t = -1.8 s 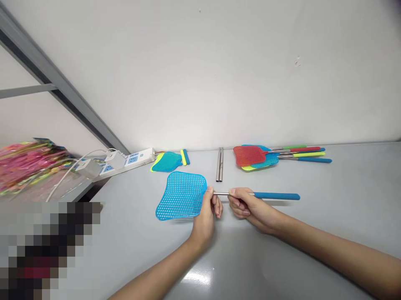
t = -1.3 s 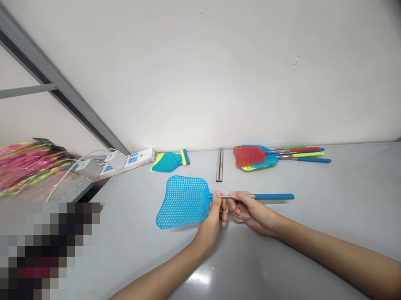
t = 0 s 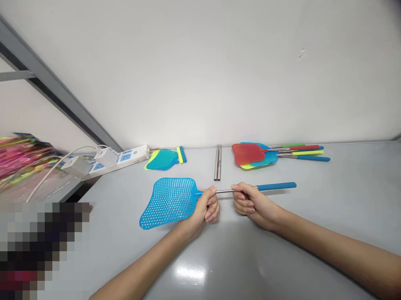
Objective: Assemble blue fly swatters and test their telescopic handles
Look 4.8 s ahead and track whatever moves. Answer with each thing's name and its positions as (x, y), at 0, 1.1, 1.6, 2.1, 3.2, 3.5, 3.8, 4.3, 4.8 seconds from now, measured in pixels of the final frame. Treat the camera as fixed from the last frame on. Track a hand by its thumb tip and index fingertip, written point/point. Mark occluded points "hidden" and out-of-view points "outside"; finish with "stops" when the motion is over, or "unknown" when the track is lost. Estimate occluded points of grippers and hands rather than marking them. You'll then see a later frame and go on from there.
blue telescopic fly swatter: (219, 192) (217, 182) (215, 185) (194, 205) (195, 201) (195, 199) (197, 198) (195, 208) (194, 209)
left hand: (216, 186)/(210, 206) (204, 178)/(197, 195) (209, 181)/(204, 199) (226, 195)/(229, 223) (225, 195)/(217, 216) (225, 195)/(217, 216) (221, 193)/(210, 213) (232, 198)/(234, 226) (234, 200)/(231, 224)
right hand: (233, 186)/(245, 198) (247, 177)/(258, 190) (243, 180)/(256, 195) (229, 197)/(240, 214) (236, 196)/(249, 208) (240, 196)/(253, 207) (242, 193)/(255, 205) (240, 199)/(254, 216) (237, 202)/(249, 218)

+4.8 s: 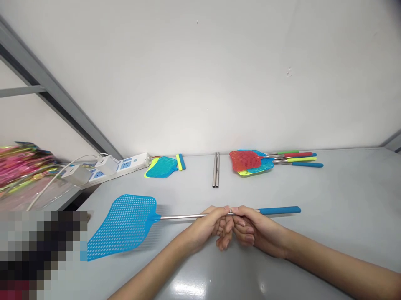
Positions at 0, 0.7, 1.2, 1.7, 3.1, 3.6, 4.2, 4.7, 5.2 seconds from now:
blue telescopic fly swatter: (193, 216) (194, 212) (192, 207) (189, 200) (179, 212) (185, 211) (188, 208) (185, 201) (181, 198)
left hand: (231, 206)/(228, 231) (225, 205)/(215, 223) (223, 203)/(209, 219) (213, 196)/(199, 211) (230, 203)/(228, 228) (227, 203)/(228, 224) (219, 193)/(221, 217) (212, 189)/(212, 210) (206, 185)/(204, 207)
right hand: (235, 209)/(246, 224) (234, 206)/(245, 220) (234, 204)/(247, 215) (239, 196)/(253, 206) (235, 203)/(243, 223) (236, 204)/(246, 218) (236, 202)/(249, 215) (238, 197)/(251, 210) (239, 196)/(251, 206)

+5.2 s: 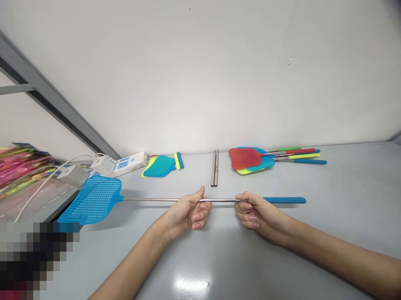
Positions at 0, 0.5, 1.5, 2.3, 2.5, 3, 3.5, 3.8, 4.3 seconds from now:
blue telescopic fly swatter: (177, 200) (174, 198) (176, 202) (178, 216) (179, 214) (169, 213) (163, 206) (162, 203) (160, 199)
left hand: (204, 186)/(202, 208) (201, 185)/(196, 207) (206, 191)/(203, 214) (230, 207)/(230, 231) (230, 208)/(228, 230) (228, 208)/(219, 224) (220, 201)/(209, 216) (214, 198)/(202, 213) (206, 194)/(191, 210)
right hand: (238, 196)/(251, 207) (240, 195)/(253, 206) (245, 195)/(258, 209) (237, 205)/(247, 229) (236, 206)/(247, 229) (235, 207)/(251, 222) (237, 202)/(254, 215) (240, 199)/(258, 211) (242, 196)/(262, 208)

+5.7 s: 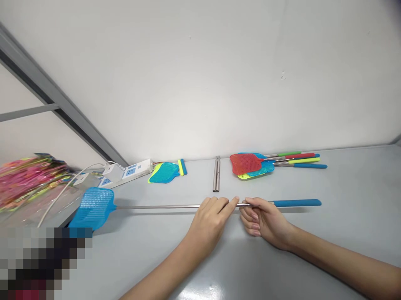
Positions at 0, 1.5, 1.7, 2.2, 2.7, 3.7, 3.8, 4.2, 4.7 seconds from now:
blue telescopic fly swatter: (188, 206) (175, 202) (176, 201) (173, 199) (171, 198) (186, 201) (193, 203) (189, 205) (169, 200)
left hand: (222, 211)/(240, 200) (202, 204)/(197, 208) (203, 202)/(198, 207) (204, 202)/(199, 206) (205, 201)/(200, 204) (208, 203)/(202, 205) (209, 205)/(204, 205) (212, 208)/(207, 207) (203, 204)/(198, 204)
right hand: (247, 199)/(259, 218) (245, 199)/(266, 213) (245, 198)/(267, 212) (244, 195)/(266, 208) (245, 194)/(266, 207) (247, 194)/(269, 208) (248, 195)/(272, 210) (257, 198)/(280, 213) (247, 197)/(269, 214)

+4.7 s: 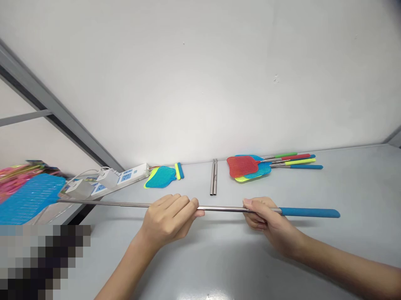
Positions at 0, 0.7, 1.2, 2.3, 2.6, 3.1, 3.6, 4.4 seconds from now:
blue telescopic fly swatter: (164, 206) (161, 202) (159, 202) (157, 214) (158, 212) (150, 210) (156, 207) (160, 204)
left hand: (200, 209)/(194, 209) (194, 205)/(183, 207) (188, 203)/(180, 206) (230, 222)/(207, 225) (230, 226)/(202, 223) (214, 218)/(189, 219) (199, 210)/(178, 214) (186, 206)/(167, 208)
right hand: (244, 200)/(266, 217) (242, 200)/(263, 213) (244, 199)/(266, 214) (238, 213)/(260, 230) (238, 212)/(260, 229) (240, 209)/(261, 223) (247, 205)/(268, 215) (253, 201)/(274, 212)

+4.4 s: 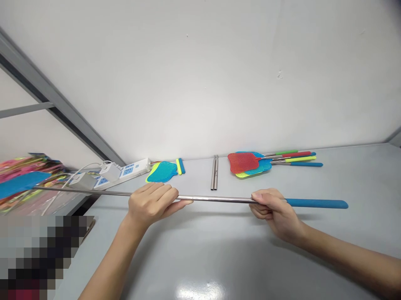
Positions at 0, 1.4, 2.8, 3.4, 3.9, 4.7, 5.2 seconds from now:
blue telescopic fly swatter: (163, 197) (172, 200) (231, 213) (271, 203) (288, 208) (290, 228) (290, 218)
left hand: (188, 199)/(169, 201) (204, 202)/(185, 206) (228, 217)/(213, 217) (209, 201)/(199, 202) (212, 206)/(204, 205) (228, 229)/(212, 232) (227, 220)/(217, 222)
right hand: (253, 196)/(274, 207) (259, 191)/(271, 214) (252, 203)/(270, 228) (258, 192)/(271, 213) (251, 197)/(266, 218) (247, 214)/(259, 253) (249, 208)/(260, 238)

